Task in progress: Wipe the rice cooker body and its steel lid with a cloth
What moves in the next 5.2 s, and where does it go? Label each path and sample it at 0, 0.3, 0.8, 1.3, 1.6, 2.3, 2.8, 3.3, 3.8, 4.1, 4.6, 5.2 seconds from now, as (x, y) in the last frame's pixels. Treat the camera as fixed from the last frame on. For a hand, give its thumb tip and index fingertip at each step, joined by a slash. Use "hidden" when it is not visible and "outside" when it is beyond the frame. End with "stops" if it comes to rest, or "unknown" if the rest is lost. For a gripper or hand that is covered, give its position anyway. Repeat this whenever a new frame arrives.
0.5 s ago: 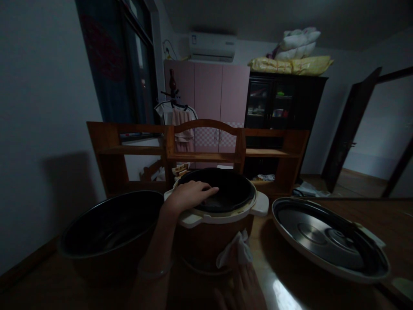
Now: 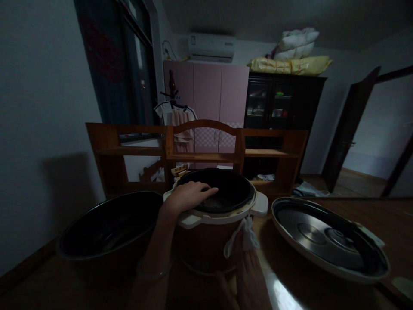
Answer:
white cloth: (243, 237) (252, 241) (247, 242) (247, 231) (248, 237) (233, 240) (243, 236) (250, 249) (240, 233) (243, 235) (252, 242) (241, 250)
right hand: (223, 267)/(239, 236) (230, 271)/(240, 243) (225, 272)/(243, 241) (228, 260)/(242, 228) (229, 267)/(243, 235) (216, 276)/(228, 245) (223, 266)/(238, 235) (224, 285)/(249, 249) (224, 267)/(236, 234) (227, 264)/(240, 232) (231, 270)/(247, 239) (222, 281)/(241, 252)

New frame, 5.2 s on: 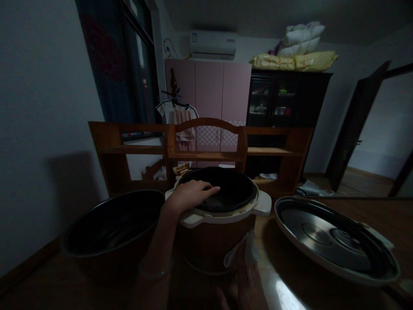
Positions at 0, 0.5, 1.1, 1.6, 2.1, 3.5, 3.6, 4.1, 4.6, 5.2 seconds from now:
white cloth: (244, 250) (249, 228) (246, 245) (248, 251) (242, 247) (225, 251) (231, 244) (227, 236) (224, 234) (207, 242)
right hand: (225, 281)/(244, 252) (229, 255)/(244, 225) (229, 273)/(248, 243) (231, 281)/(247, 254) (227, 279)/(241, 245) (219, 287)/(216, 253) (221, 280)/(223, 244) (215, 271)/(222, 236) (209, 269)/(207, 240) (202, 274)/(194, 257)

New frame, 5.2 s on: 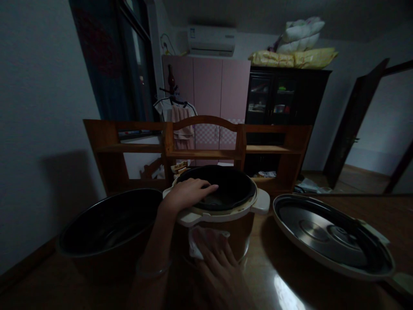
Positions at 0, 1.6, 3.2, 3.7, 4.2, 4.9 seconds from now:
white cloth: (205, 240) (248, 250) hidden hidden (246, 247) hidden
right hand: (200, 272)/(192, 255) (237, 266)/(253, 242) unknown

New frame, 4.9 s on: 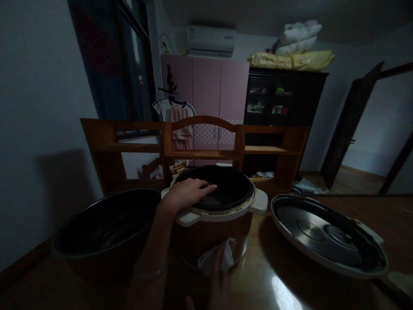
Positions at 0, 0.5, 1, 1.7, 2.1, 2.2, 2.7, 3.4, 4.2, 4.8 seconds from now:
white cloth: hidden hidden (246, 243) (244, 242) (242, 250) (239, 255) (240, 246) (241, 234) (238, 238) (236, 235)

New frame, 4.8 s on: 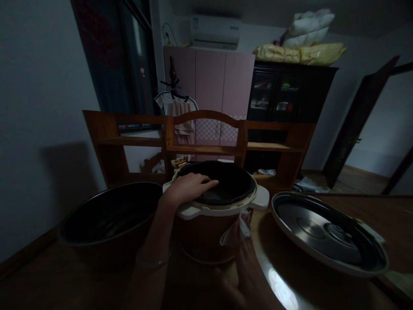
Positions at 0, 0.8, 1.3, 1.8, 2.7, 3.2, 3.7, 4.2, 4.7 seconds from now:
white cloth: (237, 230) (187, 231) (195, 257) (199, 240) (236, 240) (225, 249) (226, 240) (239, 238) (235, 241)
right hand: (223, 264)/(236, 224) (188, 258)/(178, 238) (201, 283)/(193, 271) (208, 258)/(194, 248) (243, 249)/(230, 240) (235, 261)/(220, 257) (243, 248)/(227, 238) (259, 244)/(242, 231) (253, 248)/(236, 235)

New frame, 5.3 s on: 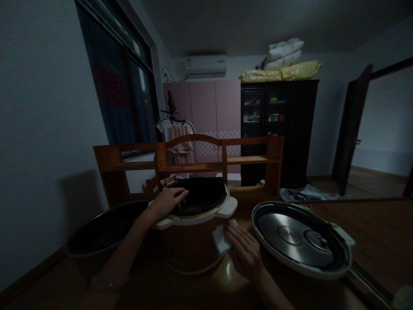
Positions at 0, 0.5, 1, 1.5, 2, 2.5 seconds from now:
white cloth: (223, 237) (240, 203) (244, 211) (237, 213) (230, 227) (217, 242)
left hand: (188, 191)/(189, 197) (163, 199)/(137, 200) (165, 200)/(151, 200) (158, 200)/(150, 198) (160, 195)/(162, 194) (162, 187)/(163, 190)
right hand: (234, 247)/(224, 232) (234, 193)/(235, 195) (231, 194)/(229, 199) (228, 197)/(224, 201) (225, 209)/(222, 217) (217, 218)/(216, 237)

